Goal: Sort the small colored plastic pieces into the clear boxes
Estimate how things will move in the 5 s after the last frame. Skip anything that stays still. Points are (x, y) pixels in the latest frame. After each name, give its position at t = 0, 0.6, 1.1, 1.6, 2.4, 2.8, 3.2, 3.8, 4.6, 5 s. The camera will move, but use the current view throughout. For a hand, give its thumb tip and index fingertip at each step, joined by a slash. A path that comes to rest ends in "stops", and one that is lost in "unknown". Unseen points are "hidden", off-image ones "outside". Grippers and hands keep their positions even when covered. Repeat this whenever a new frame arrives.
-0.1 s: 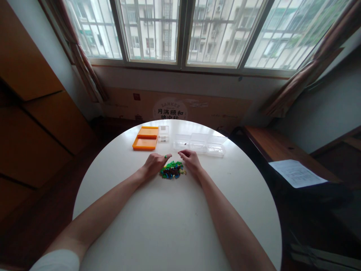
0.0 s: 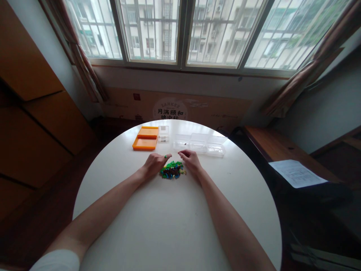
small dark green plastic piece: (165, 157) (165, 157) (165, 158) (165, 157) (165, 157) (165, 157) (165, 157) (175, 151) (197, 151) (197, 151)
left hand: (166, 159)/(170, 157) (167, 159)/(170, 158) (168, 160)/(169, 159) (167, 161)/(166, 163) (168, 160)/(165, 163) (167, 161)/(164, 164) (167, 161)/(163, 164) (167, 158)/(167, 158) (167, 157)/(163, 162) (168, 158)/(163, 163)
right hand: (179, 153)/(178, 154) (180, 153)/(178, 154) (170, 158)/(168, 153) (167, 159)/(164, 155) (166, 160)/(165, 156) (167, 161)/(165, 157) (166, 161)/(165, 158) (176, 150)/(175, 149) (200, 147)/(199, 145) (180, 160)/(179, 159)

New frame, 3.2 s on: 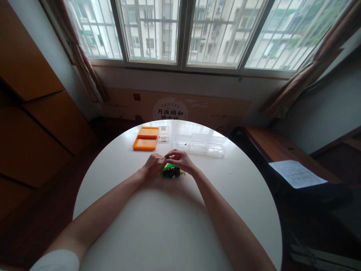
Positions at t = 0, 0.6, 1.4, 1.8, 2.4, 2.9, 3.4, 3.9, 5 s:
small dark green plastic piece: (165, 157) (175, 151) (197, 151) stops
small bright green plastic piece: hidden hidden hidden hidden (179, 163) (180, 161) (181, 157) stops
left hand: (168, 161)/(164, 165) (167, 158)/(167, 158) (167, 158)/(163, 163) stops
right hand: (166, 161)/(165, 158) (176, 151)/(176, 150) (200, 147)/(199, 145) (181, 160)/(180, 159) (180, 164)/(178, 163) (180, 162)/(179, 162) (182, 153)/(182, 154) stops

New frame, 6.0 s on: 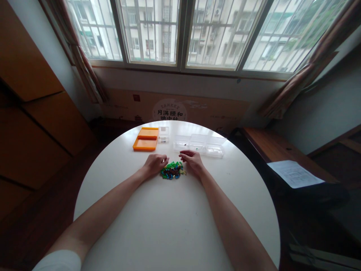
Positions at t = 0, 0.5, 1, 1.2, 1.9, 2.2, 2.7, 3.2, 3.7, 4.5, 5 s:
small bright green plastic piece: (180, 156) (180, 156) (181, 156) (180, 156) (178, 154) (163, 156) stops
right hand: (181, 155)/(180, 153) (181, 155)/(180, 152) (181, 155)/(180, 152) (181, 155)/(180, 152) (177, 153)/(177, 151) (164, 156)/(163, 154) (163, 160)/(162, 157) (163, 161)/(162, 158) (175, 152)/(173, 152) (182, 156)/(180, 156) (182, 156)/(180, 156)

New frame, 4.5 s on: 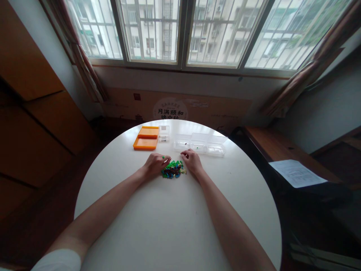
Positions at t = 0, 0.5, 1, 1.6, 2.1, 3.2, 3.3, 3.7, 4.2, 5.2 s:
right hand: (183, 155)/(180, 155) (182, 155)/(180, 155) (182, 155)/(180, 156) (182, 155)/(180, 155) (182, 155)/(180, 155) (182, 155)/(180, 155) (182, 155)/(180, 155) (182, 155)/(180, 155) (182, 155)/(180, 155) (166, 163)/(163, 157)

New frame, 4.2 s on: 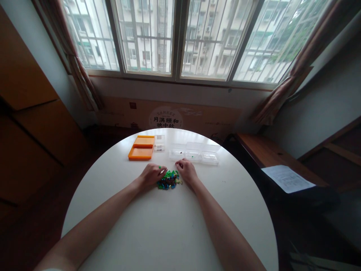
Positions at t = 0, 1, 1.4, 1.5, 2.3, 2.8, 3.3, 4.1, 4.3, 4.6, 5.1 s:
small bright green plastic piece: (160, 167) (160, 168) (160, 169) (160, 169) (169, 165) (169, 167) (168, 168) (182, 159) (196, 157) stops
left hand: (166, 170)/(164, 172) (166, 173)/(164, 173) (165, 173)/(161, 175) (165, 172)/(162, 175) (165, 169)/(166, 168) (166, 170)/(168, 166) (166, 170)/(168, 169) (165, 170)/(166, 170) (165, 170)/(166, 170) (165, 170)/(166, 170) (163, 166)/(163, 165)
right hand: (177, 164)/(175, 164) (161, 174)/(158, 167) (162, 171)/(158, 168) (162, 171)/(158, 168) (170, 165)/(168, 165) (169, 168)/(168, 166) (168, 169)/(167, 168) (182, 158)/(181, 157) (196, 154)/(195, 155) (198, 154)/(197, 156) (179, 163)/(178, 164)

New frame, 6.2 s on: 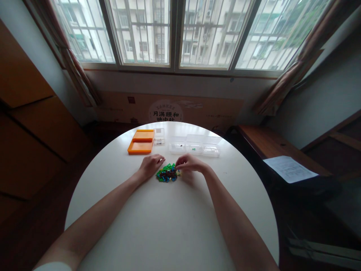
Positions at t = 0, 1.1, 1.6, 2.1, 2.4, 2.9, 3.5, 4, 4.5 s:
tiny dark plastic piece: (176, 168) (168, 161) stops
right hand: (176, 168)/(175, 167) (170, 162)/(169, 162) stops

